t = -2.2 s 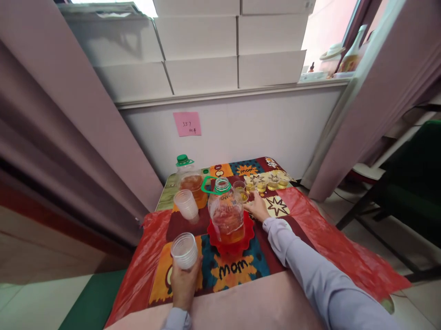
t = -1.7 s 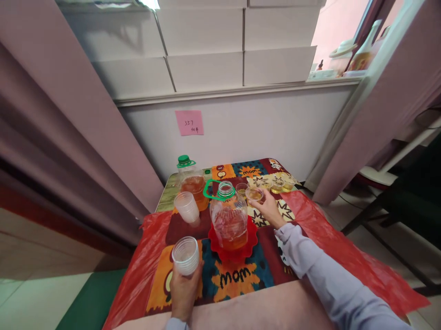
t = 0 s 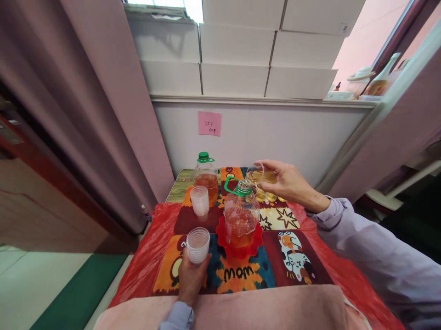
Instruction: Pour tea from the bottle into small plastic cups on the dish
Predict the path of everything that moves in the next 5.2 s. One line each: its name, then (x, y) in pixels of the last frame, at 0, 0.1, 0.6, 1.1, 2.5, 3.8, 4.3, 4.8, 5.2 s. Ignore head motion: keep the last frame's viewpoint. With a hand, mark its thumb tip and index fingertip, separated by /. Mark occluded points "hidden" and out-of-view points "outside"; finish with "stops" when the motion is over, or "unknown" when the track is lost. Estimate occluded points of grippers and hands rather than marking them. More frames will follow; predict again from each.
stack of clear plastic cups: (198, 246) (198, 246) (198, 246) (198, 246) (224, 263) hidden hidden (196, 249) (218, 255)
small clear plastic cup: (259, 175) (259, 174) (258, 175) (257, 174) (243, 249) hidden hidden hidden hidden
small clear plastic cup: (297, 193) (297, 193) (297, 193) (297, 193) (297, 193) (296, 186) (292, 185) (290, 183) (298, 209)
left hand: (209, 252)/(198, 248) (209, 253)/(198, 248) (209, 252)/(198, 247) (209, 253)/(198, 249) (232, 270)/(221, 255) unknown
right hand: (257, 184)/(253, 166) (258, 184)/(253, 166) (259, 183)/(253, 165) (260, 181)/(249, 164) (237, 265)/(244, 227) (295, 189)/(300, 183) (296, 190)/(294, 180) (294, 185)/(287, 180) (290, 209)/(302, 194)

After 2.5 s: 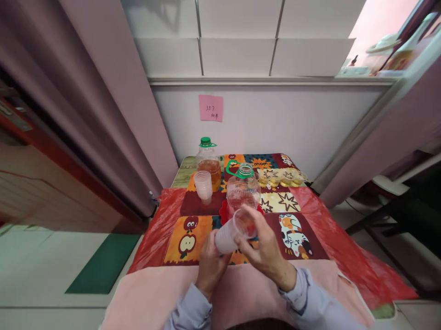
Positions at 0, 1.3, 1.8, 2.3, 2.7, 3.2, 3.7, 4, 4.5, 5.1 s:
stack of clear plastic cups: (225, 239) hidden hidden (200, 229) (220, 233) (228, 242) (196, 223) (197, 224) (202, 223) (203, 222)
small clear plastic cup: (296, 179) (297, 171) (293, 170) (291, 168) (297, 190) (237, 226) hidden hidden hidden hidden
small clear plastic cup: (285, 180) (285, 180) (285, 180) (285, 180) (285, 180) (285, 180) (286, 178) (289, 177) (285, 161) (259, 160)
right hand: (236, 239)/(243, 206) (296, 175)/(302, 169) (297, 175)/(295, 165) (295, 170)/(288, 165) (289, 191)/(302, 177) (243, 275)/(240, 215) (282, 179)/(291, 173) (283, 177)/(291, 175) (279, 163)/(282, 152) (254, 169)/(253, 151)

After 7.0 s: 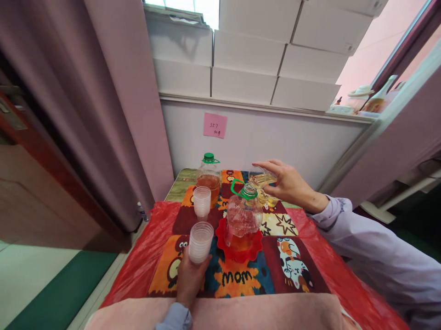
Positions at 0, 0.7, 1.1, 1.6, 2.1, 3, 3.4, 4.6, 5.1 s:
stack of clear plastic cups: (201, 243) (201, 243) (218, 253) (203, 252) (191, 241) (192, 242) (193, 242) (221, 266) (193, 236)
small clear plastic cup: (262, 180) (254, 180) (268, 232) hidden hidden hidden hidden hidden hidden
small clear plastic cup: (273, 199) (273, 199) (273, 199) (273, 199) (274, 198) (271, 191) (270, 190) (246, 257) hidden
left hand: (209, 254)/(198, 248) (208, 254)/(198, 249) (218, 265)/(209, 254) (213, 261)/(199, 254) (206, 249)/(194, 252) (208, 249)/(195, 252) (208, 250)/(195, 252) (220, 275)/(212, 260) (206, 245)/(193, 244)
right hand: (265, 185)/(251, 166) (264, 182)/(243, 172) (263, 236)/(280, 200) (276, 253)/(277, 222) (270, 200)/(277, 194) (274, 195)/(271, 184) (275, 193)/(267, 184) (237, 280)/(248, 236) (275, 204)/(284, 197)

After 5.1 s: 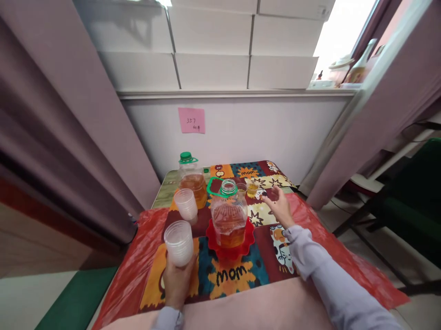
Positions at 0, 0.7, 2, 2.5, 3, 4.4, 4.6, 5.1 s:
small clear plastic cup: (252, 189) (256, 190) (243, 177) (243, 176) (242, 175) (237, 175) (235, 175) (255, 185)
right hand: (262, 196)/(272, 187) (252, 192)/(257, 186) (241, 188)/(238, 170) (242, 187)/(238, 167) (243, 186)/(235, 164) (244, 181)/(224, 164) (243, 179)/(220, 166) (243, 192)/(251, 160)

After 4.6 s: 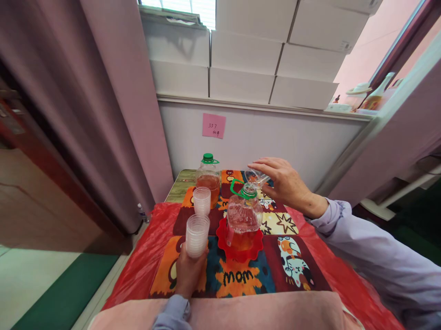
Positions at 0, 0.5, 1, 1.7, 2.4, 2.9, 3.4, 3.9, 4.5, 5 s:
stack of clear plastic cups: (197, 236) (201, 239) (219, 269) (184, 232) (185, 233) stops
small clear plastic cup: (259, 177) (284, 185) (245, 256) hidden hidden hidden hidden hidden hidden hidden
small clear plastic cup: (252, 196) (252, 196) (252, 196) (252, 196) (264, 184) (265, 178) (262, 178) (261, 178) (259, 177) (256, 176)
left hand: (205, 249)/(195, 247) (208, 253)/(197, 249) (221, 280)/(213, 265) (199, 239)/(186, 239) stops
right hand: (265, 182)/(246, 168) (269, 192)/(281, 164) (241, 269)/(245, 231) (265, 201)/(273, 194) (259, 188)/(262, 181) (262, 186)/(259, 170) (263, 186)/(257, 168) (267, 184)/(254, 166) (266, 183)/(251, 165) (267, 179)/(247, 168)

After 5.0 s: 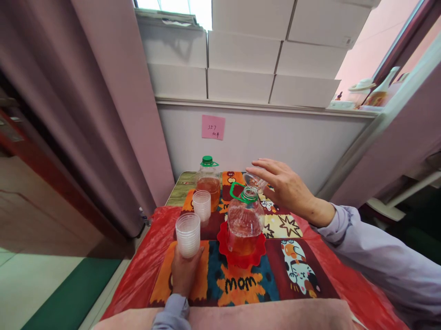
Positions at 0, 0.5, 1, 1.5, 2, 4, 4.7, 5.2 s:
stack of clear plastic cups: (188, 236) (195, 240) (216, 278) (191, 253) (178, 209) (193, 203) stops
open tea bottle with green handle: (245, 222) (245, 222) (245, 222) (245, 222) (245, 222) (245, 222) (246, 218) (229, 239)
small clear plastic cup: (257, 180) (280, 200) (235, 265) hidden hidden hidden hidden hidden
left hand: (200, 247)/(188, 245) (204, 251)/(191, 248) (221, 284)/(210, 269) (207, 267)/(188, 258) (192, 222)/(182, 220) (200, 223)/(187, 216) (247, 242)/(235, 207) (230, 276)/(216, 222)
right hand: (268, 182)/(247, 171) (265, 209)/(283, 176) (232, 277)/(239, 237) (265, 291)/(270, 241) (294, 295)/(296, 265) (215, 249)/(224, 229) (242, 241)/(250, 211) (221, 269)/(235, 222)

